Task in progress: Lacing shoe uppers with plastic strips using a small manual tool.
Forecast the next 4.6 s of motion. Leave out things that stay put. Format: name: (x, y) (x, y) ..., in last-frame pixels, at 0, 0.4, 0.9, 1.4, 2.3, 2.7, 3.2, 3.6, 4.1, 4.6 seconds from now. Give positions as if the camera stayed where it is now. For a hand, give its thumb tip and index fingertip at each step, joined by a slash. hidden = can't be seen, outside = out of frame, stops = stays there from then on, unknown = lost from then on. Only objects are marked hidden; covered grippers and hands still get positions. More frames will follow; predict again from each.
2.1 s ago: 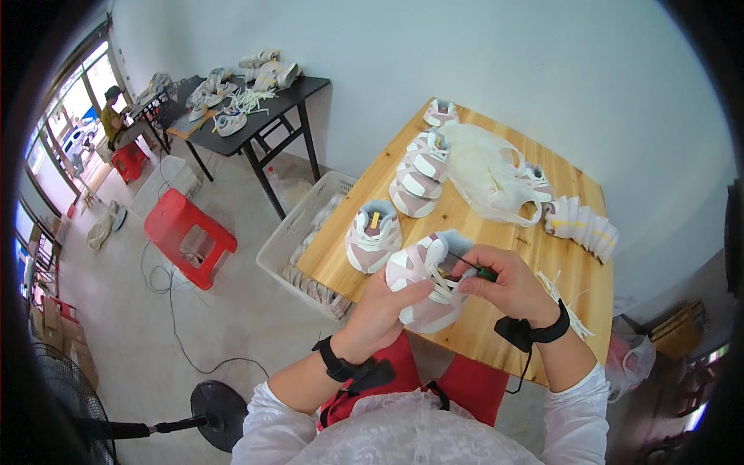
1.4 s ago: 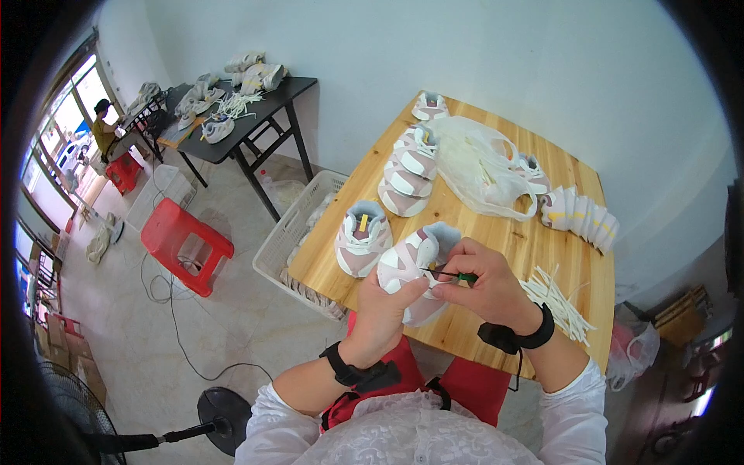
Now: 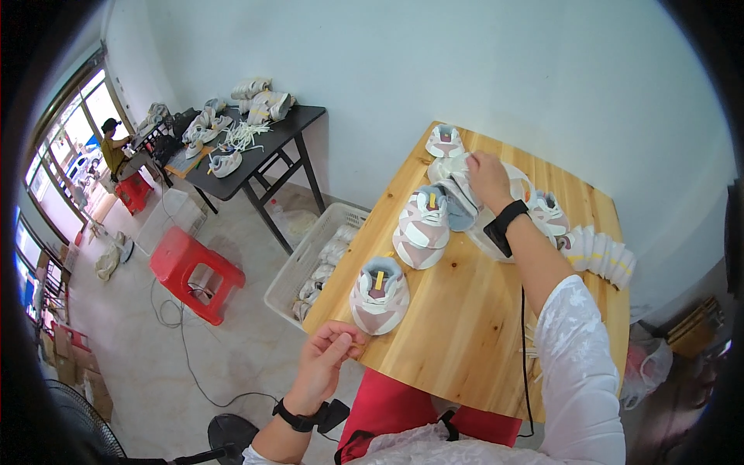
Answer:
green-handled lacing tool: hidden hidden hidden hidden (422, 257) (421, 248) (426, 242) (415, 260) (426, 265) (424, 270)
laced white and pink shoe upper: (453, 184) (455, 185) (473, 178) (439, 214) (386, 270) (392, 259) (395, 250) (393, 272) stops
laced white and pink shoe upper: (458, 209) hidden hidden hidden (381, 308) (387, 305) (390, 299) (402, 302) stops
left hand: (346, 334)/(353, 331) (418, 442)/(442, 425) outside (317, 341)/(317, 304) (362, 264)/(366, 242) (358, 256)/(361, 240) (365, 264)/(372, 254) (376, 274)/(369, 240) (386, 277)/(368, 236) (386, 280)/(366, 236)
right hand: (468, 159)/(473, 160) (459, 216)/(465, 174) (495, 185)/(496, 159) (455, 245)/(437, 211) (401, 261)/(410, 249) (402, 246)/(412, 226) (412, 236)/(418, 224) (402, 260)/(412, 250) (411, 272)/(416, 239) (410, 273)/(422, 244)

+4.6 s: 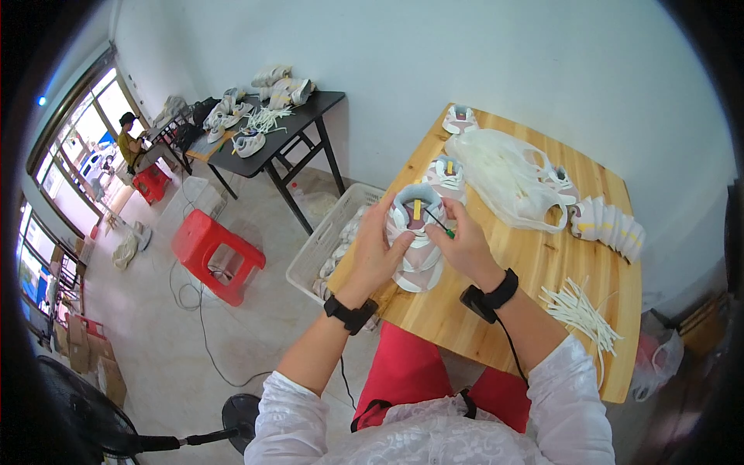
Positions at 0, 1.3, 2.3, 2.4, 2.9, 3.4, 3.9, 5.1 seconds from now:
green-handled lacing tool: (443, 227) (514, 378) hidden hidden (518, 375) (514, 373) (512, 372) (496, 393)
laced white and pink shoe upper: (416, 226) (485, 366) (467, 374) (465, 373) (476, 367) (470, 373) (473, 376) (435, 393)
left hand: (407, 237)/(389, 195) (470, 369)/(472, 345) (468, 417)/(474, 368) (468, 415)/(475, 369) (472, 400)/(458, 363) (471, 403)/(467, 364) (459, 389)/(461, 363) (462, 373)/(456, 366)
right hand: (430, 229)/(441, 204) (500, 366)/(509, 351) (487, 382)/(488, 354) (486, 382)/(486, 355) (496, 378)/(506, 361) (506, 376)/(502, 373) (506, 374)/(499, 377) (474, 399)/(481, 378)

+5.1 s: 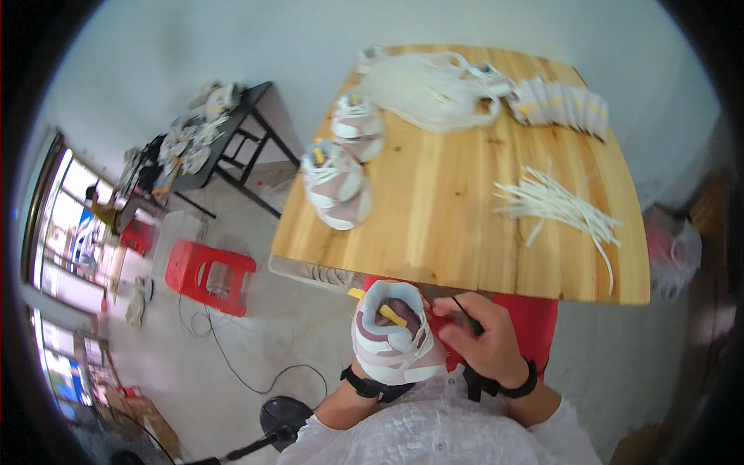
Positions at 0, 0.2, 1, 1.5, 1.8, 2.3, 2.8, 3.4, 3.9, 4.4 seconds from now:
green-handled lacing tool: (471, 320) (460, 332) (426, 297) (402, 271) (373, 197) (334, 98) (387, 131) (479, 204) (558, 289) (621, 328)
laced white and pink shoe upper: (393, 332) (395, 338) (370, 319) (328, 283) (335, 248) (305, 134) (328, 155) stops
left hand: (421, 303)/(417, 297) (410, 327)/(410, 303) (357, 306)/(371, 280) (363, 272)/(353, 248) (351, 250)/(358, 219) (287, 182)/(313, 166) (317, 177)/(309, 151) (309, 172)/(296, 149) outside unknown
right hand: (443, 332)/(447, 305) (434, 344)/(440, 316) (411, 319)/(406, 306) (384, 283)/(382, 263) (347, 214)/(354, 209) (309, 117)/(323, 114) (329, 154)/(344, 137) (461, 199)/(451, 208) (547, 292)/(531, 302) (615, 318)/(601, 325)

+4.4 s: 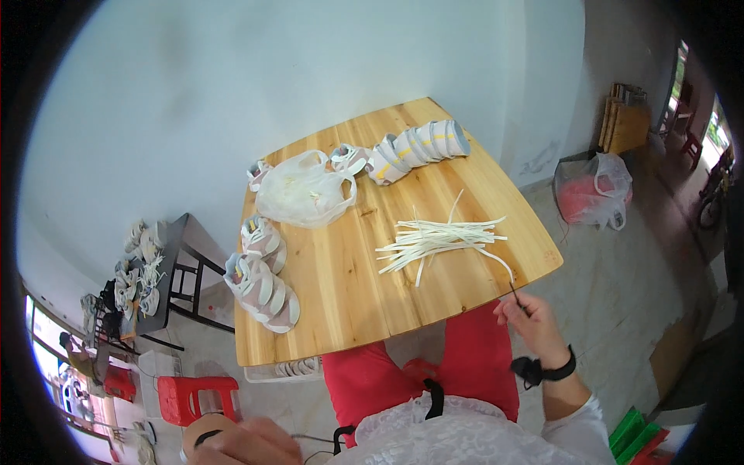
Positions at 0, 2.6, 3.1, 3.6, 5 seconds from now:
green-handled lacing tool: (520, 303) hidden hidden hidden (390, 302)
unlaced white and pink shoe upper: (458, 138) (467, 155) (467, 154) (439, 151) (358, 319)
unlaced white and pink shoe upper: (445, 139) (452, 157) (452, 157) (418, 153) (339, 206)
right hand: (507, 301)/(500, 311) (469, 155)/(471, 151) (469, 151)/(473, 149) (450, 146)/(448, 151) (381, 318)/(379, 310)

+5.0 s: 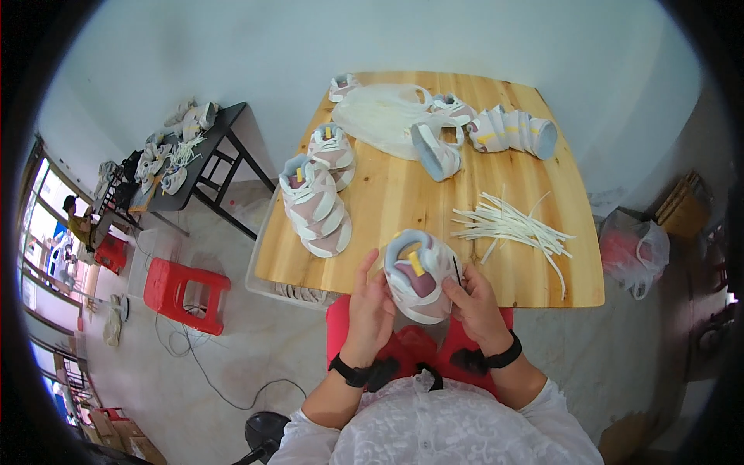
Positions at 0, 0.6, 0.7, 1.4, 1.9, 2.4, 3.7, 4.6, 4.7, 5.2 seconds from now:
green-handled lacing tool: (458, 271) (444, 291) (449, 288) (510, 188) (522, 158) (535, 122) (423, 288) (411, 300) (410, 299) (405, 294)
unlaced white and pink shoe upper: (421, 276) (402, 306) (406, 292) (392, 286) (395, 285) (394, 280) (400, 278) stops
white plastic strip: hidden hidden hidden hidden (515, 163) (507, 161) hidden (428, 256) (428, 255) (432, 263)
left hand: (385, 280)/(387, 255) (410, 324)/(395, 289) (419, 324)/(389, 288) (384, 297)/(385, 283) (390, 298)/(384, 276) (393, 293)/(385, 272) (398, 296)/(392, 279) stops
right hand: (443, 284)/(441, 274) (436, 295)/(421, 299) (443, 290)/(427, 294) (500, 205)/(511, 203) (519, 175)/(518, 178) (515, 120)/(511, 118) (409, 291)/(419, 292) (419, 305)/(417, 298) (418, 304)/(417, 299) (412, 299)/(417, 301)

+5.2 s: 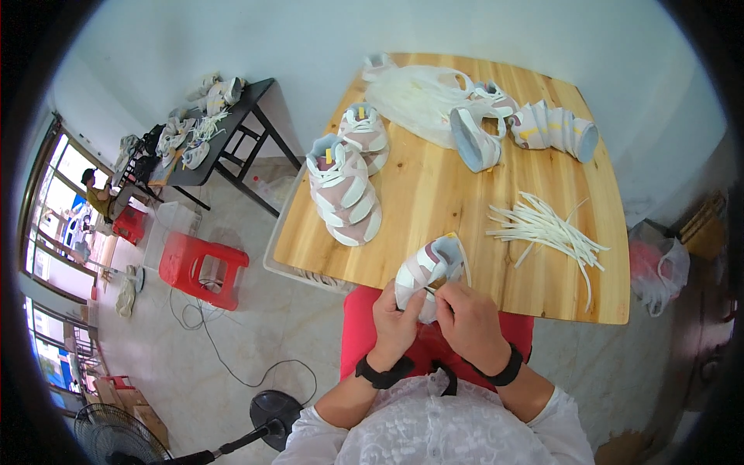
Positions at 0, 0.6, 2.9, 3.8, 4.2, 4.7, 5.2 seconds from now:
green-handled lacing tool: (432, 293) (439, 289) hidden (463, 307) (464, 307) (461, 297) (475, 278)
unlaced white and pink shoe upper: (428, 273) (433, 271) (404, 271) (433, 296) (434, 298) (437, 293) (421, 283)
white plastic strip: (465, 263) hidden (432, 284) (453, 344) (452, 347) (452, 327) (447, 279)
left hand: (421, 292)/(417, 277) (422, 287)/(421, 279) (401, 283)/(392, 262) (434, 318)/(437, 295) (437, 321)/(438, 294) (439, 315)/(447, 301) (419, 288)/(424, 273)

